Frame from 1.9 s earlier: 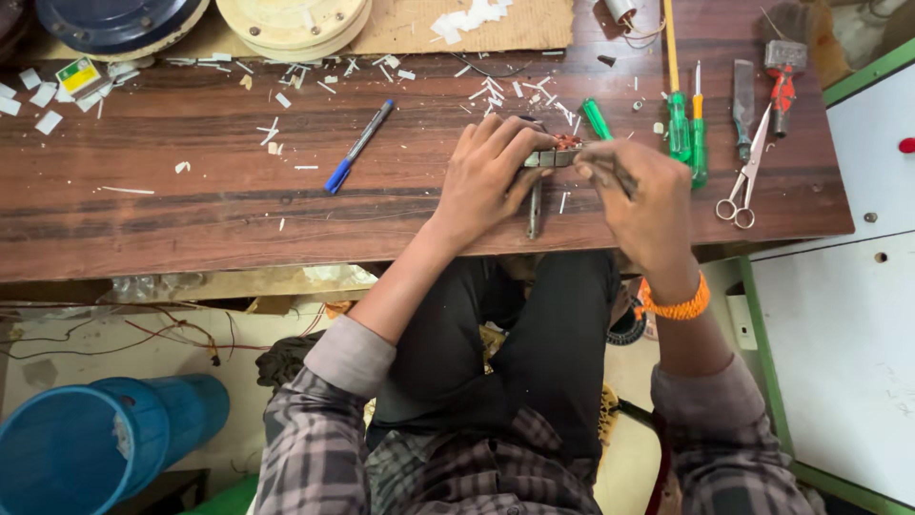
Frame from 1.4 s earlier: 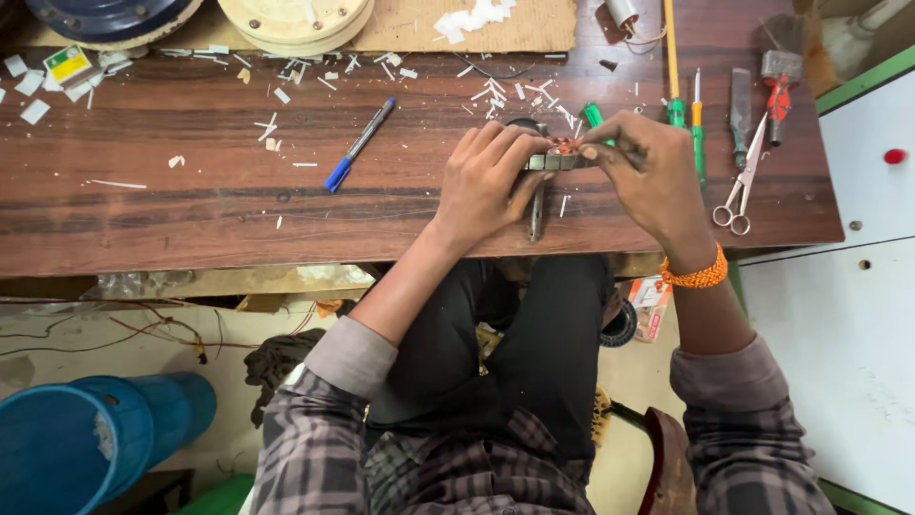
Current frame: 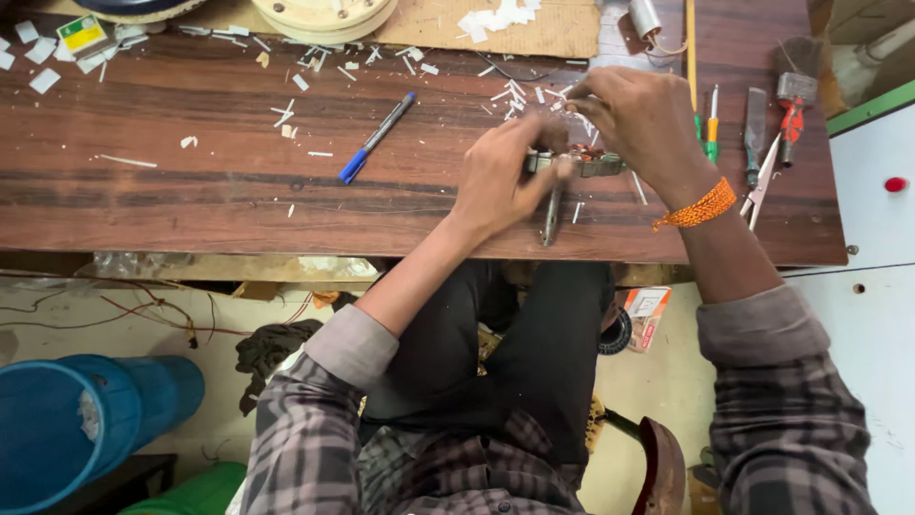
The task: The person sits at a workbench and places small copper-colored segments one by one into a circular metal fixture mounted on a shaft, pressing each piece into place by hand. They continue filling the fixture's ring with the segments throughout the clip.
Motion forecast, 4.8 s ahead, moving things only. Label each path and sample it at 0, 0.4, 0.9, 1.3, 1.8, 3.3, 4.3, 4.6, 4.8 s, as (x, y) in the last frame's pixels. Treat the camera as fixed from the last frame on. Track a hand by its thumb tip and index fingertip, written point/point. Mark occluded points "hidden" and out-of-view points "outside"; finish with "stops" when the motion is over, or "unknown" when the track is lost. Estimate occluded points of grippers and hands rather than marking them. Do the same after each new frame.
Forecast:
slim dark metal winding tool: hidden (611, 126) (634, 181) (650, 219) (650, 168) (567, 226) (637, 137) (613, 114) (616, 111)
left hand: (579, 159)/(560, 117) (566, 145)/(577, 131) (568, 150)/(576, 136) (569, 181)/(567, 150) (564, 179)/(562, 152) (562, 163)/(573, 139) (564, 180)/(564, 154) (570, 168)/(560, 118) (583, 133)/(575, 105)
right hand: (569, 106)/(583, 101) (574, 135)/(590, 125) (553, 227)/(554, 219) (626, 205)/(627, 196) (615, 154)/(618, 142) (554, 219)/(554, 212) (603, 128)/(607, 120) (578, 118)/(586, 106) (576, 113)/(592, 104)

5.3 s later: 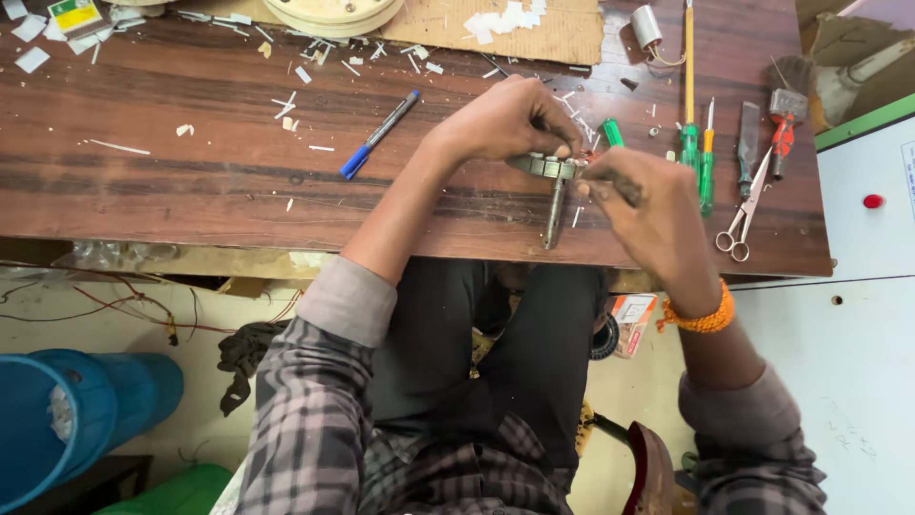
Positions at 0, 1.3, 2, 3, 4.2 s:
round metal stator with copper windings on a shaft: (560, 166) (581, 170) stops
slim dark metal winding tool: (619, 186) (645, 173) (657, 143) (633, 111) (587, 237)
left hand: (562, 154)/(582, 141) (570, 183)/(583, 153) (568, 184)/(578, 154) (589, 143)/(592, 120) (570, 156)/(582, 141)
right hand: (587, 185)/(590, 175) (612, 165)/(618, 156) (628, 138)/(630, 132) (594, 104)/(614, 102) (582, 226)/(566, 208)

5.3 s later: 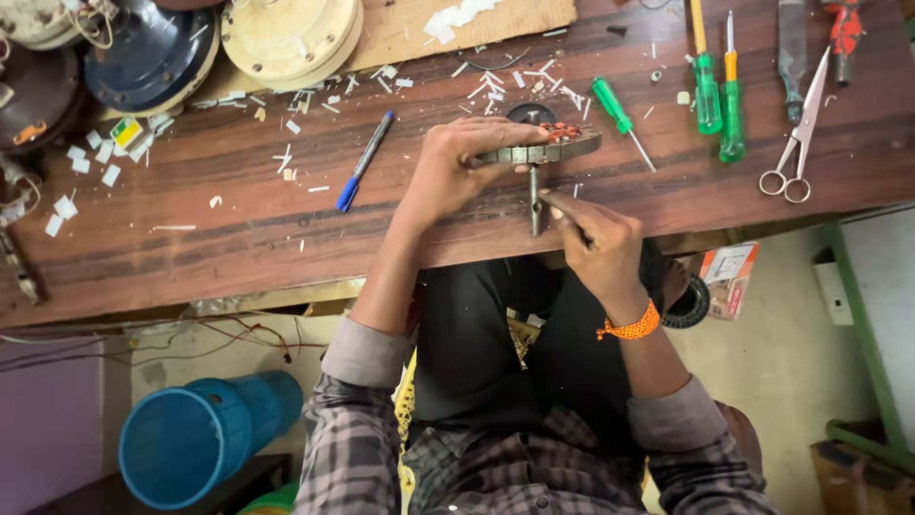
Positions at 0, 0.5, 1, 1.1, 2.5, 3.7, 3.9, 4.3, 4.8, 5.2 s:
round metal stator with copper windings on a shaft: (539, 147) (545, 152) (522, 158) (521, 161) (512, 163) (522, 160) (504, 156) (508, 147) (525, 149) (520, 153)
slim dark metal winding tool: (575, 225) (577, 229) (577, 228) (571, 228) (586, 181) (554, 101) (532, 167) (538, 225) (609, 211) (568, 120)
left hand: (522, 166)/(536, 130) (525, 172)/(536, 136) (495, 182)/(506, 144) (498, 177)/(509, 144) (509, 177)/(496, 147) (521, 136)/(529, 122) (502, 146)/(515, 129) (489, 154)/(503, 124) (511, 175)/(506, 138) (514, 174)/(505, 141)
right hand: (565, 212)/(550, 188) (558, 213)/(553, 197) (564, 214)/(558, 201) (558, 215)/(551, 203) (551, 173)/(549, 163) (515, 109)/(529, 93) (499, 170)/(507, 154) (528, 213)/(527, 206) (576, 197)/(577, 185) (540, 108)/(540, 98)

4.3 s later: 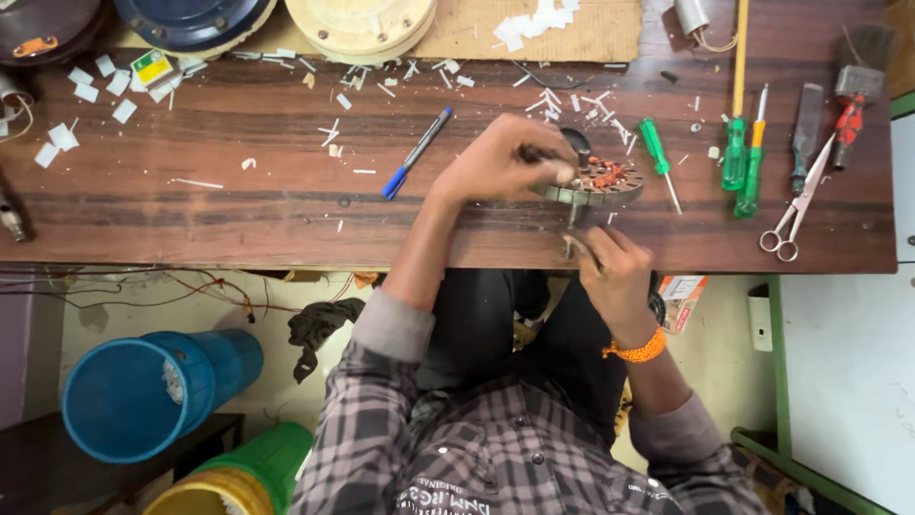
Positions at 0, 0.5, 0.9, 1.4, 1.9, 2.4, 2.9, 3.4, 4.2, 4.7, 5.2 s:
slim dark metal winding tool: (585, 250) (666, 256) (651, 171) (631, 144) (587, 246) (668, 254) (645, 179) (643, 128) (607, 254) (659, 242) (659, 180)
left hand: (569, 185)/(589, 161) (577, 204)/(586, 173) (582, 205)/(586, 176) (588, 164)/(590, 149) (573, 176)/(588, 164) (577, 206)/(590, 173) (575, 204)/(577, 174) (595, 168)/(584, 127) (575, 211)/(590, 158) (578, 208)/(582, 175) (578, 209)/(579, 176)
right hand: (576, 237)/(578, 231) (637, 238)/(643, 228) (627, 155)/(630, 147) (599, 142)/(612, 132) (571, 237)/(574, 233) (641, 239)/(645, 228) (617, 168)/(621, 158) (612, 124)/(625, 115) (595, 242)/(594, 236) (629, 225)/(636, 217) (627, 176)/(628, 163)

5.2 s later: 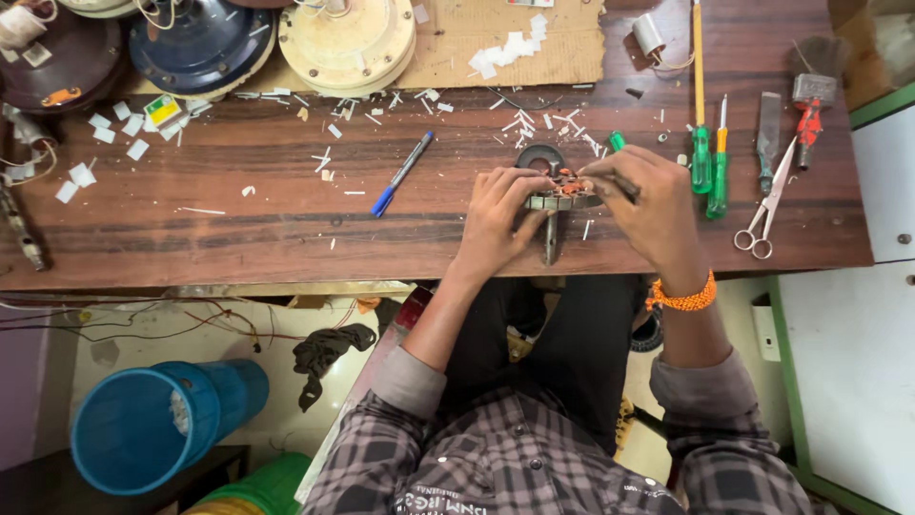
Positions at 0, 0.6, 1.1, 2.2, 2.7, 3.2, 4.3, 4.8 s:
slim dark metal winding tool: (618, 182) (595, 134) (568, 224) (612, 212) (610, 185) (595, 144) (561, 240) (598, 263)
left hand: (550, 214)/(547, 183) (558, 171)/(545, 135) (538, 184)/(549, 175) (553, 211)/(552, 182) (552, 213)/(550, 182) (561, 188)/(551, 152) (537, 188)/(548, 179) (558, 217)/(562, 177)
right hand: (589, 179)/(588, 168) (567, 134)/(578, 123) (540, 220)/(548, 207) (584, 202)/(590, 195) (576, 180)/(588, 172) (565, 149)/(591, 143) (541, 228)/(540, 219) (582, 251)/(591, 254)

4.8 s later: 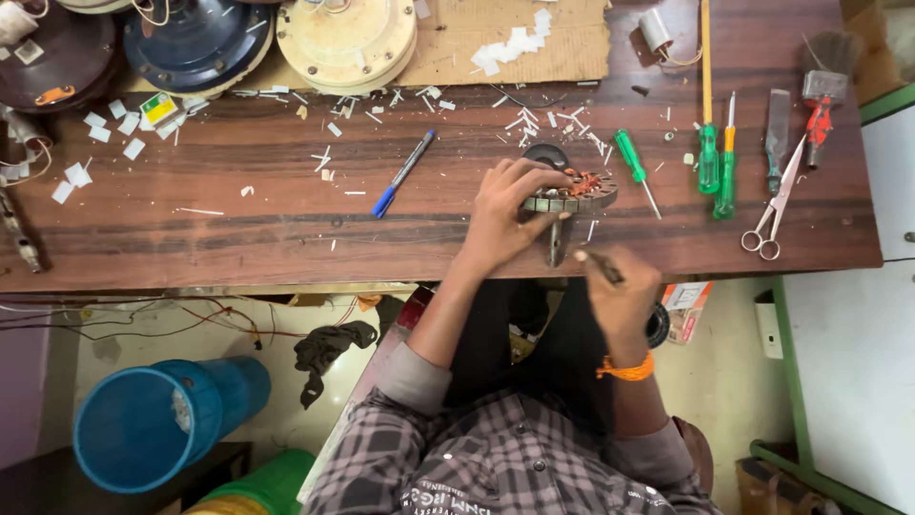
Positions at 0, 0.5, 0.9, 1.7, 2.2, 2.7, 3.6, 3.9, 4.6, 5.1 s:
slim dark metal winding tool: (603, 265) (621, 224) (618, 200) (615, 188) (625, 197) (601, 130) (584, 220) (568, 238) (650, 257) (621, 182)
left hand: (564, 219)/(568, 179) (557, 214)/(560, 182) (557, 215)/(559, 183) (553, 215)/(558, 183) (556, 214)/(559, 183) (565, 218)/(558, 184) (542, 186)/(556, 174) (544, 186)/(556, 171) (548, 213)/(555, 183) (551, 213)/(553, 182)
right hand: (587, 252)/(596, 255) (589, 215)/(593, 207) (589, 190)/(590, 182) (580, 187)/(582, 182) (589, 196)/(596, 192) (570, 134)/(581, 123) (551, 214)/(561, 204) (544, 230)/(550, 223) (619, 243)/(622, 235) (589, 174)/(594, 169)

